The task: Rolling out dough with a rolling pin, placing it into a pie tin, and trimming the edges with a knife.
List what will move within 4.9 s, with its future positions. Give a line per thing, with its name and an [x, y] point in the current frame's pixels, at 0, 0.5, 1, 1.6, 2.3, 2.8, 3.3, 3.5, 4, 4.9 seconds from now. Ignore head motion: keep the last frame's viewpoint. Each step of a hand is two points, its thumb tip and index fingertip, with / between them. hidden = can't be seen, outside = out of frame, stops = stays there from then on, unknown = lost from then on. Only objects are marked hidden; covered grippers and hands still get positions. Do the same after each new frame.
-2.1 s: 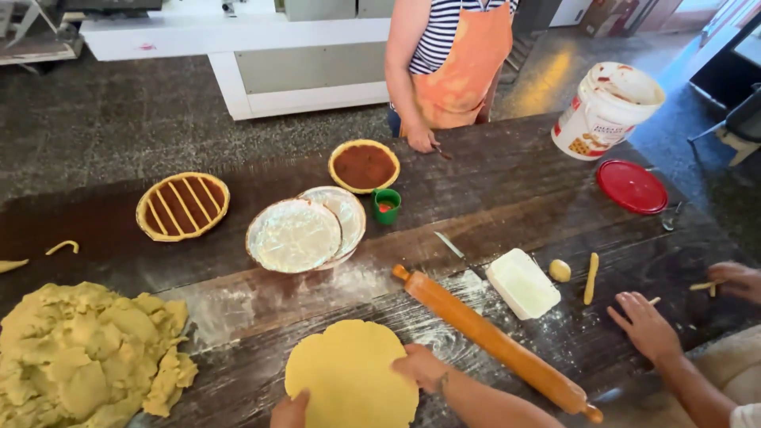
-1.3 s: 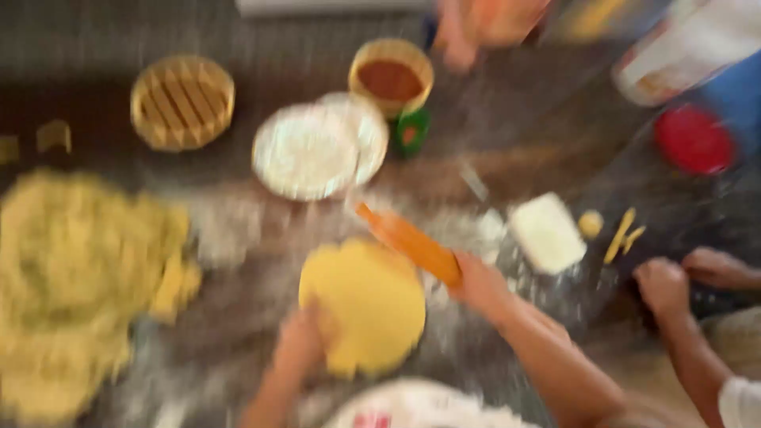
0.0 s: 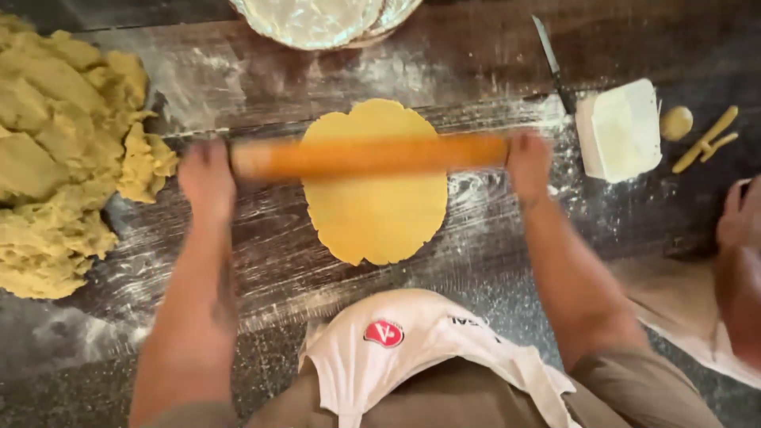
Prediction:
flat round dough sheet: [375, 184] [375, 184] [375, 184] [377, 202] [335, 199] [361, 194] stops
wooden rolling pin: [371, 156] [376, 139] [445, 235] [515, 192] [515, 192] [515, 192] [421, 189] [362, 199] [371, 112] [353, 186]
left hand: [217, 145]/[219, 157] [221, 123]/[224, 134] [322, 169]/[320, 167] [326, 138]/[329, 140] [280, 220]/[283, 212] [318, 221]/[317, 222] [280, 216]/[280, 212] [208, 204]/[213, 200] [214, 86]/[216, 102] [219, 229]/[222, 239]
right hand: [518, 128]/[516, 144] [516, 119]/[512, 134] [444, 275]/[457, 221] [459, 217]/[471, 190] [406, 197]/[398, 195] [443, 181]/[446, 163] [421, 224]/[425, 178] [392, 220]/[391, 183] [518, 78]/[519, 103] [476, 113]/[478, 129]

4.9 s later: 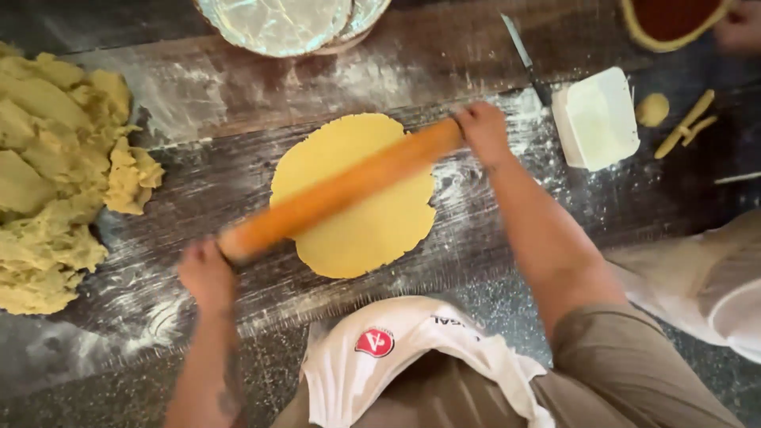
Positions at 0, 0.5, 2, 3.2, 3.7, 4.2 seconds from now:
flat round dough sheet: [353, 196] [353, 196] [350, 203] [249, 195] [373, 185] [363, 195]
wooden rolling pin: [342, 190] [444, 243] [518, 167] stops
floured metal pie tin: [276, 17] [276, 17] [276, 17] [375, 191] hidden hidden
left hand: [212, 239]/[215, 249] [311, 242]/[305, 227] [324, 182]/[333, 162] [388, 170]/[364, 127] [313, 176]/[289, 155] [332, 148]/[321, 126]
right hand: [458, 111]/[463, 127] [443, 270]/[442, 225] [403, 221]/[393, 201] [433, 205]/[437, 198] [456, 159]/[432, 165] [321, 202]/[330, 158]

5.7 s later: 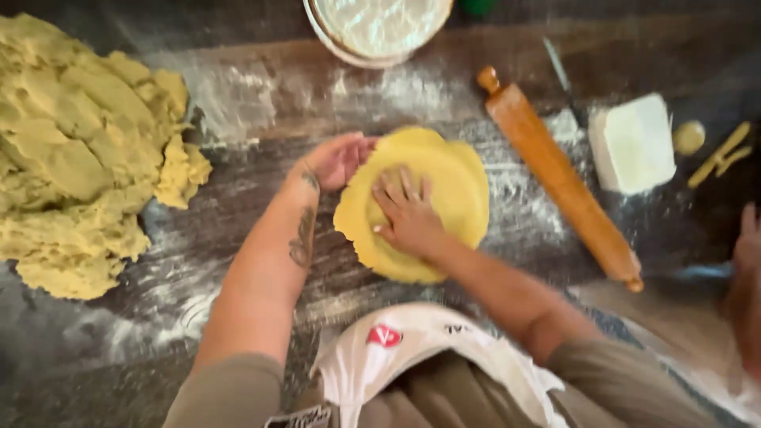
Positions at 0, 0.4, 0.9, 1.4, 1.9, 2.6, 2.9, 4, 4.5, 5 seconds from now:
flat round dough sheet: [413, 204] [409, 212] [408, 218] [411, 205] [405, 202] stops
black-handled knife: [566, 86] [566, 86] [566, 86] [566, 78] [557, 249] [395, 285] [369, 280] [369, 286] [377, 285] [398, 299]
left hand: [361, 140]/[384, 148] [357, 147]/[370, 146] [353, 193]/[355, 184] [360, 236]/[358, 229] [356, 231]/[352, 227] [355, 239]/[357, 236] [352, 242]/[355, 237] [349, 236]/[353, 233] [384, 220]/[386, 197] [436, 253]/[447, 206]
right hand: [375, 234]/[373, 194] [385, 219]/[383, 181] [404, 192]/[408, 165] [568, 107]/[569, 108] [559, 277]/[564, 253] [417, 280]/[417, 274] [393, 271]/[393, 265] [392, 282]/[391, 275] [395, 278]/[397, 268] [408, 296]/[410, 284]

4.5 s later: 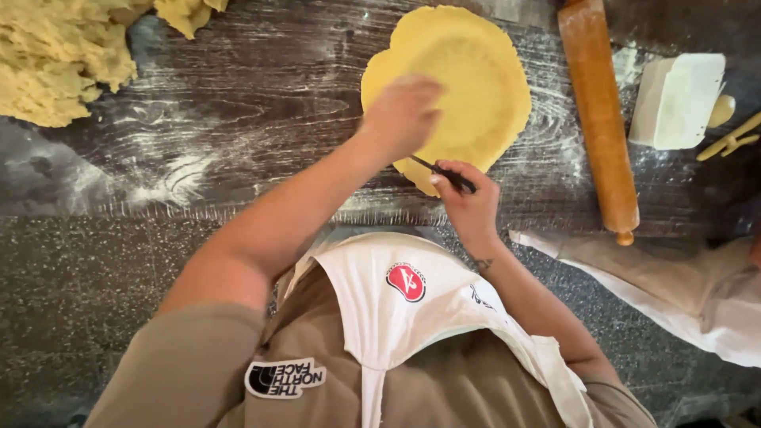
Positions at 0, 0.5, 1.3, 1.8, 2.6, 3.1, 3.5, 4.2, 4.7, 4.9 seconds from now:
black-handled knife: [434, 169] [455, 187] [504, 188] [529, 181] [539, 175] [559, 153] [572, 138] [587, 114] [589, 96] [590, 92]
left hand: [434, 113]/[439, 89] [473, 164]/[495, 118] [474, 166]/[496, 120] [474, 164]/[495, 119] [511, 151]/[529, 124] [512, 152]/[527, 126] [498, 157]/[517, 127] [512, 124]/[512, 82] [504, 132]/[506, 88] [503, 132]/[505, 89]
right hand: [434, 177]/[437, 167] [444, 198]/[447, 187] [490, 195]/[486, 192] [513, 191]/[508, 185] [521, 185]/[514, 179] [540, 163]/[534, 157] [549, 146]/[549, 141] [552, 126]/[552, 120] [551, 109]/[552, 107] [553, 102]/[555, 102]

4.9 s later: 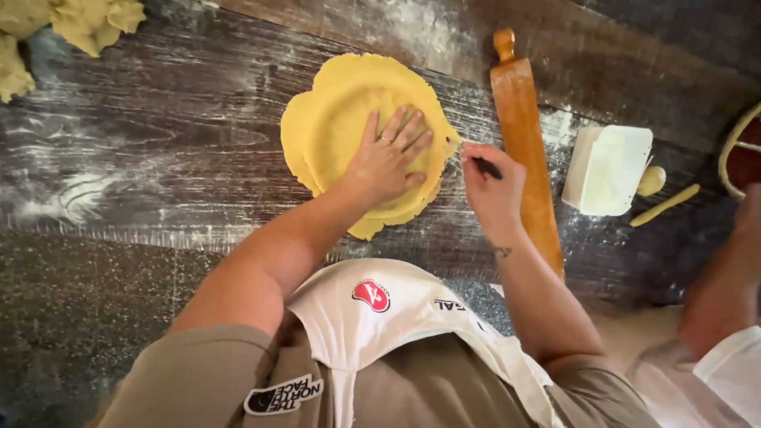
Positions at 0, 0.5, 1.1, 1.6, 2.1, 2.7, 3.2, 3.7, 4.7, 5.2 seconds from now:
flat round dough sheet: [370, 143] [368, 140] [368, 138] [368, 141] [368, 140] [349, 140] [333, 146] [330, 144] [341, 163] [393, 186]
black-handled knife: [473, 158] [470, 151] [465, 129] [462, 115] [458, 110] [424, 95] [392, 90] [361, 75] [312, 43] [312, 43]
left hand: [425, 176]/[430, 133] [424, 175]/[430, 131] [423, 176]/[431, 132] [421, 178]/[431, 135] [405, 189]/[426, 150] [376, 181]/[393, 132] [357, 174]/[366, 119] [356, 178]/[369, 123] [287, 167]/[287, 148] [308, 202]/[298, 175]
right hand: [463, 156]/[462, 157] [456, 145]/[458, 150] [454, 131]/[452, 135] [449, 115]/[452, 118] [440, 108]/[444, 114] [405, 95]/[408, 97] [370, 86]/[371, 90] [342, 86]/[339, 88] [370, 87]/[370, 74] [445, 200]/[452, 200]

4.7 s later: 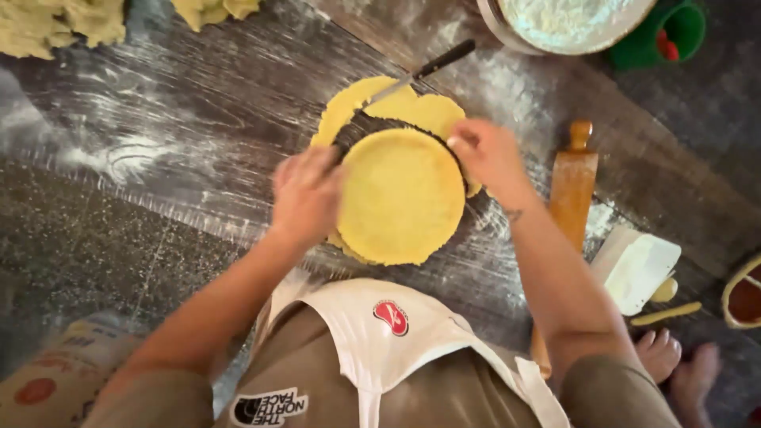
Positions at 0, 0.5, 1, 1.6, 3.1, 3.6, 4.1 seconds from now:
flat round dough sheet: [400, 196] [431, 224] [443, 232] [438, 237] [429, 248] [438, 247] [441, 255]
left hand: [346, 184]/[354, 166] [355, 222]/[355, 194] [385, 220]/[380, 206] [398, 197]/[396, 185] [437, 197]/[443, 188] [438, 199]/[440, 188] [452, 207]/[449, 202]
right hand: [451, 134]/[454, 120] [477, 254]/[482, 254] [485, 278]/[486, 274] [415, 198]/[405, 189] [463, 210]/[468, 200] [466, 218]/[477, 205] [475, 240]/[496, 227]

